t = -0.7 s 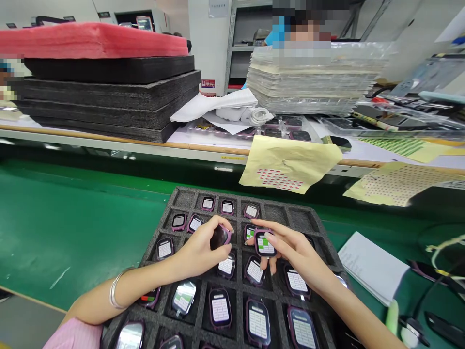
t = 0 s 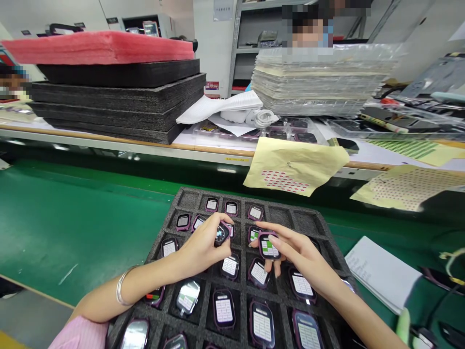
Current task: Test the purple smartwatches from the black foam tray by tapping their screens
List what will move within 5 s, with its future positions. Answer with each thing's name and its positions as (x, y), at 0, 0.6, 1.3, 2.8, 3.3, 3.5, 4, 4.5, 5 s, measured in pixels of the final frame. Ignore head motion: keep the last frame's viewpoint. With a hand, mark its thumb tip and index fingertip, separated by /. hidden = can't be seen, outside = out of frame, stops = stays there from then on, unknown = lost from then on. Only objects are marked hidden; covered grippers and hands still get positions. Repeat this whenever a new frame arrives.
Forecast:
purple smartwatch with dark clock face: (221, 234) (220, 234) (217, 233) (222, 236) (233, 241) (247, 253) (303, 249) (303, 270) (298, 260)
purple smartwatch with green-and-white test screen: (270, 245) (269, 246) (268, 246) (268, 247) (253, 248) (256, 249) (265, 253) (257, 251) (239, 249)
left hand: (228, 240)/(233, 224) (227, 239)/(233, 223) (224, 239)/(231, 221) (233, 243)/(232, 230) (240, 260)/(241, 227) (258, 279)/(258, 234) (278, 295)/(279, 225) (269, 270)/(272, 247) (255, 272)/(248, 243)
right hand: (267, 234)/(254, 222) (266, 236)/(254, 223) (265, 236)/(252, 223) (264, 236)/(252, 224) (255, 262)/(246, 233) (270, 252)/(250, 245) (312, 246)/(285, 227) (315, 268)/(279, 247) (310, 258)/(278, 238)

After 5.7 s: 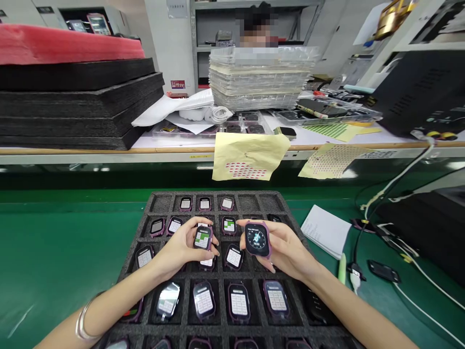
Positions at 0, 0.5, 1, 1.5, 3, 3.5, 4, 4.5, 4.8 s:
purple smartwatch with dark clock face: (257, 238) (241, 240) (247, 239) (239, 245) (256, 242) (259, 241) (249, 235) stops
left hand: (217, 256)/(213, 224) (214, 256)/(209, 222) (210, 255)/(214, 229) (209, 257)/(216, 231) (208, 253)/(214, 227) stops
right hand: (265, 234)/(239, 224) (251, 232)/(231, 222) (245, 231)/(235, 221) (243, 243)/(227, 222) (266, 243)/(244, 223) (268, 242)/(246, 221) (256, 233)/(237, 212) (251, 233)/(237, 217) (251, 235)/(239, 222)

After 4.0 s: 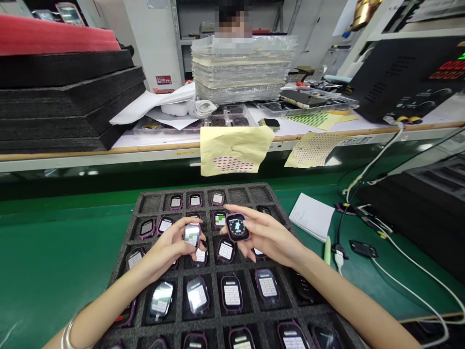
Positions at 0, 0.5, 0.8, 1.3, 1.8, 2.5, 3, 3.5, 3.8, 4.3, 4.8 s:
purple smartwatch with dark clock face: (237, 227) (234, 228) (235, 229) (236, 228) (240, 230) (242, 231) (244, 232) (246, 232) (241, 229) (236, 229) (240, 231)
right hand: (243, 224)/(225, 205) (239, 224)/(225, 210) (239, 227)/(227, 214) (243, 229)/(229, 209) (248, 229)/(231, 211) (250, 230)/(231, 214) (250, 231)/(231, 215) (253, 231)/(234, 214) (246, 225)/(228, 204) (239, 226)/(226, 206) (237, 233)/(228, 215)

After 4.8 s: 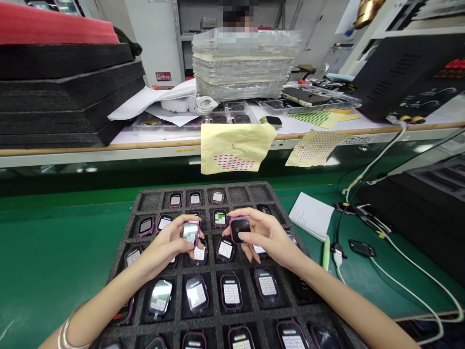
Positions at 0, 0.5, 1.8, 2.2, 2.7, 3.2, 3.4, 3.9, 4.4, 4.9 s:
right hand: (238, 232)/(229, 213) (244, 229)/(228, 210) (249, 229)/(232, 212) (250, 229)/(231, 213) (249, 227)/(230, 210) (241, 218)/(227, 209) (240, 219)/(229, 211) (239, 226)/(226, 207) (246, 232)/(230, 211) (248, 234)/(231, 214)

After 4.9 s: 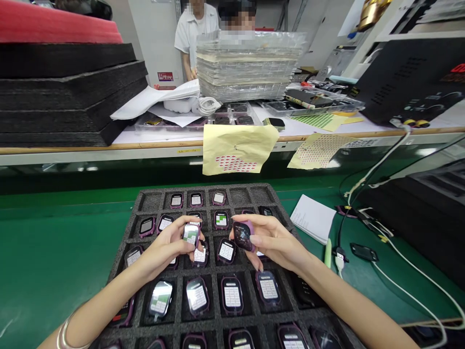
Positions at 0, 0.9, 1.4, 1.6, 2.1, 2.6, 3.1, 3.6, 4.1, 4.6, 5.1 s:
purple smartwatch with dark clock face: (244, 236) (246, 236) (246, 237) (238, 235) (237, 233) (236, 232) (234, 226) (243, 233) (247, 218) (245, 228) (244, 233)
right hand: (250, 237)/(233, 216) (254, 238)/(235, 217) (254, 239)/(235, 217) (245, 232)/(226, 210) (238, 228)/(224, 214) (239, 233)/(226, 212) (241, 229)/(227, 206) (253, 239)/(235, 212) (259, 219)/(236, 200) (259, 229)/(233, 212) (256, 236)/(230, 217)

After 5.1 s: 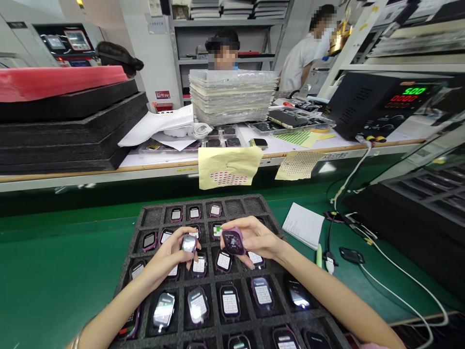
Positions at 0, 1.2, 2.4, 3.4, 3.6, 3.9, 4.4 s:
purple smartwatch with dark clock face: (233, 241) (234, 244) (223, 233) (223, 237) stops
left hand: (196, 251)/(197, 231) (197, 252)/(198, 231) (196, 253)/(196, 231) (190, 254)/(195, 231) (189, 251)/(195, 231) (192, 241)/(196, 234) (187, 250)/(192, 233)
right hand: (243, 243)/(222, 228) (246, 249)/(221, 232) (226, 245)/(214, 220) (225, 226)/(215, 223) (222, 232)/(214, 224) (222, 228)/(214, 225) (220, 233)/(213, 223)

